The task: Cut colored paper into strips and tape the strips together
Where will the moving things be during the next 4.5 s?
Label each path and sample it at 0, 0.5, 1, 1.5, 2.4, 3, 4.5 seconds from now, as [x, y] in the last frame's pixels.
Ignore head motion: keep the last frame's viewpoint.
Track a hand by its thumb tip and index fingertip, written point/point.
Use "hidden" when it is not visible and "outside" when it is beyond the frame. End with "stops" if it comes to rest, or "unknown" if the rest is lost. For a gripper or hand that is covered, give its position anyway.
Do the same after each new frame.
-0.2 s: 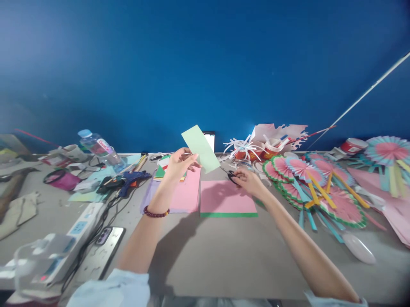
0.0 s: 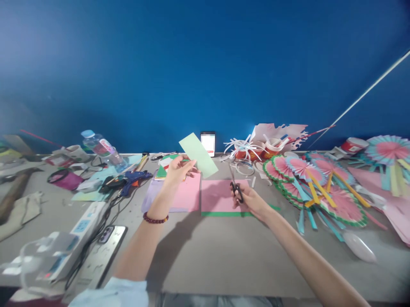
light green paper sheet: [199, 155] [206, 162] [211, 165] stops
black-handled scissors: [234, 185] [227, 196] [230, 197] stops
left hand: [199, 160]/[192, 161] [206, 165]/[199, 166] [210, 168]/[204, 170] stops
right hand: [233, 190]/[230, 189] [223, 204]/[225, 201] [225, 203]/[228, 201] stops

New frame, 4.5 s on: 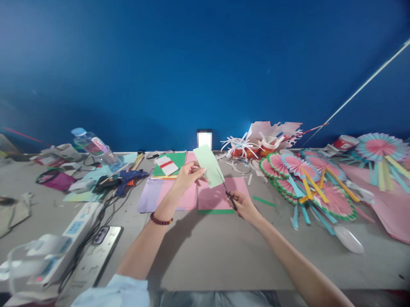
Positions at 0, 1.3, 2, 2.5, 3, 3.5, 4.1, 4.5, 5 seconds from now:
light green paper sheet: [209, 165] [208, 167] [209, 171] [213, 175] [213, 175] [213, 175] [213, 175] [212, 174] [211, 177]
left hand: [209, 168]/[202, 170] [209, 169]/[203, 173] [214, 174]/[208, 179] [215, 178]/[212, 181] [216, 178]/[212, 182] [216, 178]/[212, 182] [215, 177]/[211, 183] [216, 176]/[212, 179] [216, 173]/[209, 180]

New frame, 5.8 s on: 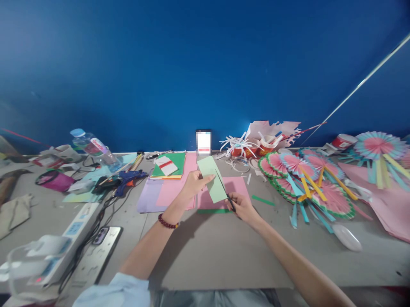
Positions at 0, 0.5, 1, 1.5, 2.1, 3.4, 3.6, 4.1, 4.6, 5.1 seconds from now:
light green paper sheet: [212, 179] [212, 179] [213, 181] [214, 182] [214, 182] [215, 184] [215, 184] stops
left hand: [217, 175]/[210, 182] [217, 176]/[210, 182] [220, 178]/[209, 184] [220, 178]/[210, 185] [220, 179]/[211, 185] [222, 182]/[213, 188] [222, 183]/[213, 188] [223, 184]/[215, 189] stops

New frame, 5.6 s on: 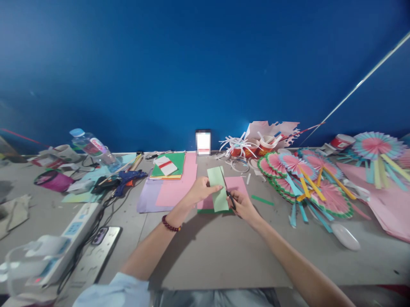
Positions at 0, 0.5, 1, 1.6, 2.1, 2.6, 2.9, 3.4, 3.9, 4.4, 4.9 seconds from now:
light green paper sheet: [218, 188] [216, 184] [201, 166] [206, 168] stops
black-handled scissors: [228, 192] [229, 190] [237, 186] [229, 191] [227, 195] stops
left hand: [226, 187]/[214, 192] [220, 182]/[213, 188] [204, 173]/[200, 174] [205, 170]/[203, 166] [205, 168]/[201, 163] [206, 170]/[204, 162] [206, 170]/[205, 162] [206, 170]/[203, 163] stops
right hand: [224, 196]/[230, 200] [226, 193]/[230, 198] [234, 187]/[233, 192] [228, 194]/[225, 198] [223, 199]/[226, 201] stops

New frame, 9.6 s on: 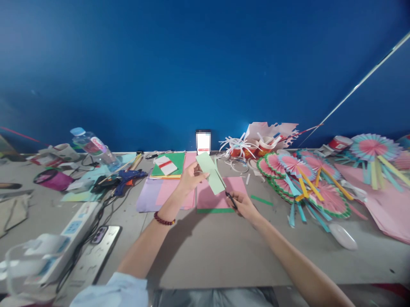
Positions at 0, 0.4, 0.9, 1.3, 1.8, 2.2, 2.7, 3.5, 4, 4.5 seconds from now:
light green paper sheet: [211, 174] [211, 174] [209, 175] [211, 177] [211, 178] [212, 178] [213, 181] [215, 182] stops
left hand: [211, 173]/[208, 168] [211, 174]/[207, 169] [212, 170]/[206, 174] [214, 172]/[208, 177] [214, 174]/[211, 178] [214, 174]/[210, 178] [217, 177]/[213, 180] [219, 178]/[212, 183] [219, 179]/[214, 182] [222, 183]/[217, 185]

